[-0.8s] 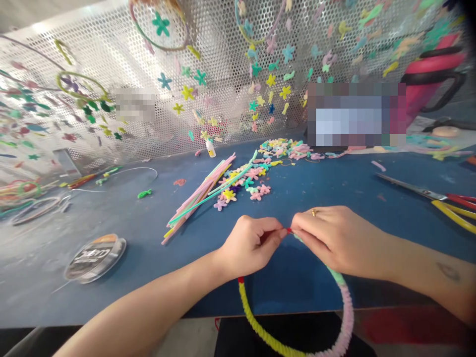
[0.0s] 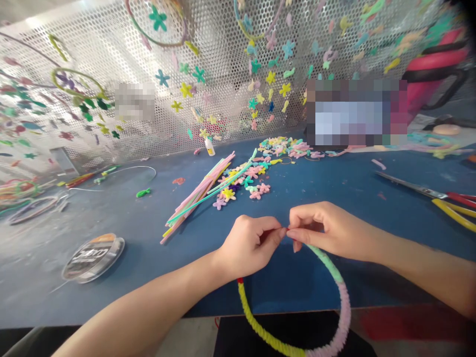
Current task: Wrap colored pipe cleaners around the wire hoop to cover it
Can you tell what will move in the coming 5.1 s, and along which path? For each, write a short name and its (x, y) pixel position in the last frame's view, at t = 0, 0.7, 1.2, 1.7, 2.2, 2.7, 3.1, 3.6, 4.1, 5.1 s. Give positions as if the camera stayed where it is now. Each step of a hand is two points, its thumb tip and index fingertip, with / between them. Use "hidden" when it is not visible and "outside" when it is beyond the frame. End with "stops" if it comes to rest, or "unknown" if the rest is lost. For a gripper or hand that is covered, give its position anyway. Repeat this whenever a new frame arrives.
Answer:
multicolored pipe-cleaner-wrapped hoop: (293, 294) (291, 298) (293, 301) (292, 301) (294, 305) (294, 304) (291, 298) (292, 296) (298, 308) (300, 318)
left hand: (284, 233)/(279, 246) (288, 233)/(273, 248) (289, 236)/(279, 249) (293, 248)/(278, 252) (292, 250)/(284, 252) (289, 244)/(278, 255) (290, 241)/(273, 254) (289, 239)/(277, 251) (293, 248)/(285, 258) (299, 256)/(287, 268)
right hand: (289, 236)/(300, 243) (292, 246)/(302, 249) (293, 244)/(293, 250) (296, 249)/(297, 253) (297, 245)/(299, 258) (295, 245)/(299, 250) (304, 238)/(305, 245) (299, 241)/(304, 251) (297, 244)/(300, 252) (304, 254)/(305, 262)

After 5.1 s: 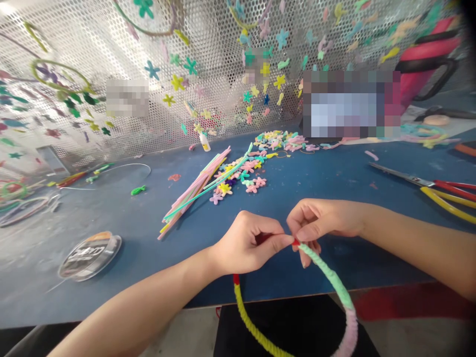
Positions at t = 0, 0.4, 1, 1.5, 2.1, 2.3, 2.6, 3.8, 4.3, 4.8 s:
multicolored pipe-cleaner-wrapped hoop: (294, 300) (292, 302) (287, 299) (287, 290) (280, 228) (279, 214) (283, 222) (290, 191) (293, 190) (285, 189)
left hand: (293, 243)/(282, 255) (293, 246)/(283, 257) (285, 232)/(276, 249) (285, 225)/(279, 246) (251, 187)/(266, 204) (247, 185)/(258, 198) (247, 185)/(263, 198) (256, 185)/(263, 195) (253, 178)/(266, 190) (247, 172)/(253, 184)
right hand: (298, 241)/(298, 249) (297, 246)/(299, 251) (295, 244)/(297, 247) (288, 229)/(290, 243) (294, 190)/(296, 198) (296, 175)/(296, 187) (295, 177)/(298, 198) (324, 148)/(315, 172) (316, 147)/(324, 173) (303, 151)/(312, 174)

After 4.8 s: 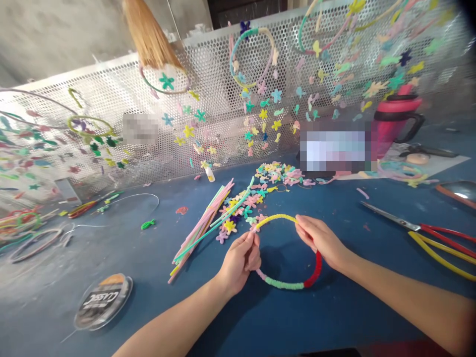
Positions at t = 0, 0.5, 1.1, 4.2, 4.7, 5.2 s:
multicolored pipe-cleaner-wrapped hoop: (286, 252) (286, 253) (286, 254) (291, 262) stops
right hand: (298, 217)/(307, 237) (298, 217)/(307, 240) (295, 219)/(298, 239) (405, 300)/(393, 306) (403, 297)/(391, 305) (393, 292)/(384, 299)

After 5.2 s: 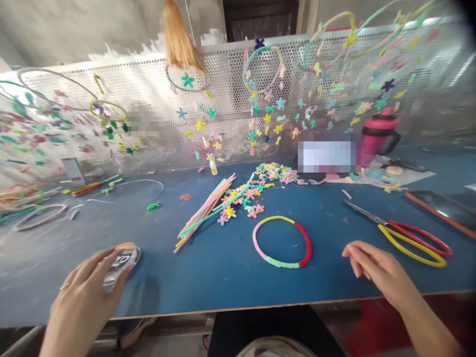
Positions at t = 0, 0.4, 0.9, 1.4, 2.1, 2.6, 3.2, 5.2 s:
spool of clear fishing line: (119, 263) (121, 262) (145, 241) (265, 206) (268, 214) (265, 214) (256, 200) hidden
right hand: (351, 248)/(346, 257) (345, 246)/(342, 256) (342, 240)/(339, 252) (277, 197)/(263, 199) (273, 238)/(278, 207) (275, 219)/(271, 210) (272, 211)/(265, 219) (363, 154)/(368, 164)

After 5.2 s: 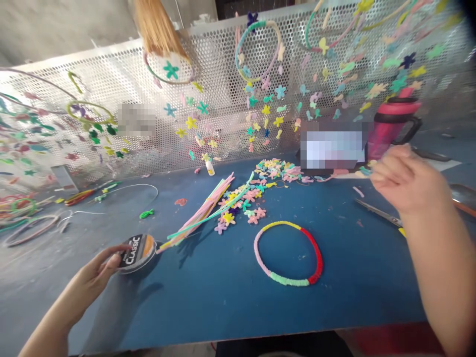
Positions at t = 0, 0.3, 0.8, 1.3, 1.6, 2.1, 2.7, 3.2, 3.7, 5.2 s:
multicolored pipe-cleaner-wrapped hoop: (288, 253) (288, 253) (288, 253) (288, 253) (288, 253) (288, 253) (288, 253) (288, 253) (296, 242) (295, 245)
spool of clear fishing line: hidden (135, 256) (119, 280) stops

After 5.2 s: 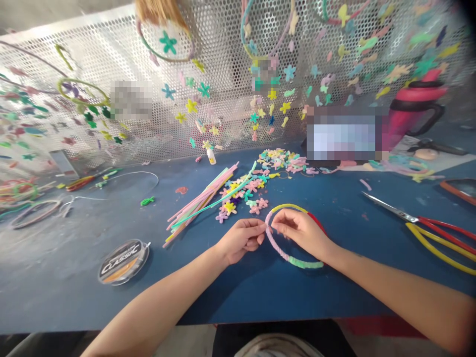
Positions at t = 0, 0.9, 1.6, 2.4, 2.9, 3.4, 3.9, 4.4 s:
left hand: (269, 226)/(267, 233) (253, 221)/(255, 229) (252, 216)/(259, 220) (267, 228)/(267, 229) (265, 224)/(266, 227) (270, 230)/(272, 231) (265, 226)/(266, 230) (263, 223)/(264, 226)
right hand: (274, 225)/(276, 228) (272, 222)/(274, 226) (260, 225)/(262, 228) (265, 219)/(267, 222) (267, 217)/(269, 223) (265, 220)/(264, 224) (267, 217)/(264, 217) (267, 230)/(262, 225)

